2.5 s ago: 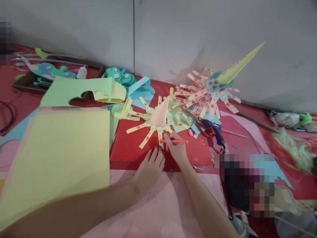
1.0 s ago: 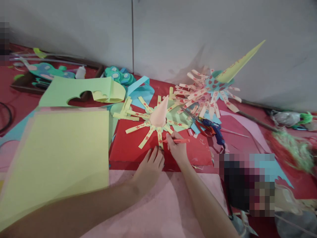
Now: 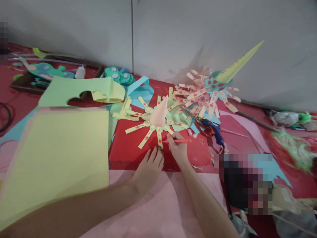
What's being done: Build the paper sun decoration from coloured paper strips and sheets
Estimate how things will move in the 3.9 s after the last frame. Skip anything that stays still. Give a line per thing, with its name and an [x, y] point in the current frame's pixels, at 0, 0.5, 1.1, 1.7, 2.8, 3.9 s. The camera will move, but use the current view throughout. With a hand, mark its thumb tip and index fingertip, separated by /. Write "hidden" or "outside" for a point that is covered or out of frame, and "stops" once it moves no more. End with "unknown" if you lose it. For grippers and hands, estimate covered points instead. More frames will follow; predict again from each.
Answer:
red marker pen: [180, 141] [188, 138] [180, 140] [183, 141] [191, 154] [172, 144]
left hand: [159, 164]/[162, 154] [160, 163]/[163, 152] [162, 156]/[159, 139] [161, 155]/[160, 140] [161, 152]/[157, 132] [148, 134]/[147, 123]
right hand: [169, 134]/[173, 143] [183, 131]/[180, 130] [176, 136]/[173, 133] [176, 136]/[175, 130] [179, 143]/[175, 145] [165, 140]/[163, 135]

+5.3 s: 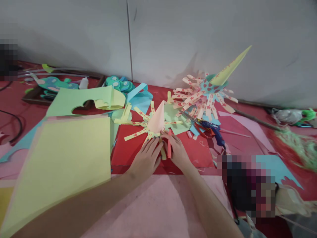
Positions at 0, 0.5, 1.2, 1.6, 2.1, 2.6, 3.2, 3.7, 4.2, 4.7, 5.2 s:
red marker pen: [169, 145] [172, 144] [171, 144] [182, 143] [179, 143] [176, 142] [176, 142] [176, 143] [174, 145] [166, 147] [167, 147]
left hand: [158, 155]/[162, 143] [158, 154]/[160, 143] [162, 158]/[160, 143] [161, 157]/[162, 143] [162, 157]/[162, 143] [162, 157]/[161, 144] [165, 162]/[162, 145] [167, 166]/[165, 150] [165, 163]/[164, 147] [163, 159]/[159, 144] [163, 162]/[159, 147]
right hand: [165, 144]/[159, 137] [169, 142]/[163, 136] [166, 142]/[163, 136] [179, 136]/[177, 133] [174, 138]/[172, 136] [171, 139]/[169, 135] [171, 139]/[169, 135] [171, 139]/[168, 135] [171, 141]/[165, 135] [162, 144]/[156, 137] [163, 144]/[157, 136]

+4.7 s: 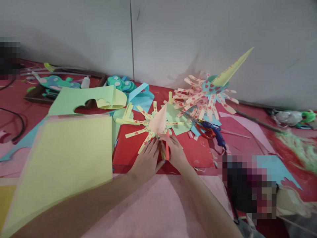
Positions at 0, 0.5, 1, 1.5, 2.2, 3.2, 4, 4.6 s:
red marker pen: [167, 147] [168, 146] [184, 146] [179, 137] [179, 138] [177, 137] [176, 137] [180, 143]
right hand: [163, 144]/[157, 137] [164, 143]/[158, 136] [175, 137]/[173, 135] [169, 129]/[168, 135] [167, 130]/[172, 139] [166, 131]/[170, 139] [165, 133]/[170, 140] [169, 135]/[173, 143]

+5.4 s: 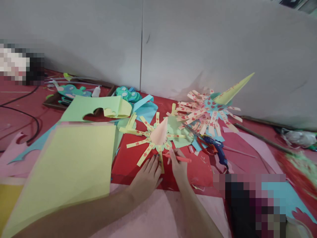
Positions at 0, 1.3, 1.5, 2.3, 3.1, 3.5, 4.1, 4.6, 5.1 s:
left hand: [161, 175]/[160, 164] [160, 175]/[161, 165] [159, 174]/[161, 165] [161, 176]/[163, 164] [164, 171]/[160, 153] [161, 166]/[158, 150] [162, 173]/[162, 160] stops

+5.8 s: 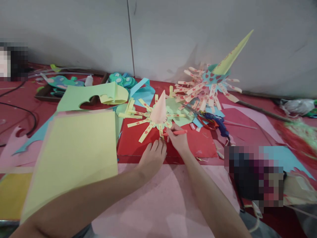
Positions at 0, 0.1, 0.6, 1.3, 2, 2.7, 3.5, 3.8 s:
left hand: [164, 151]/[164, 141] [163, 152]/[164, 142] [161, 157]/[165, 148] [161, 155]/[166, 145] [161, 156]/[165, 148] stops

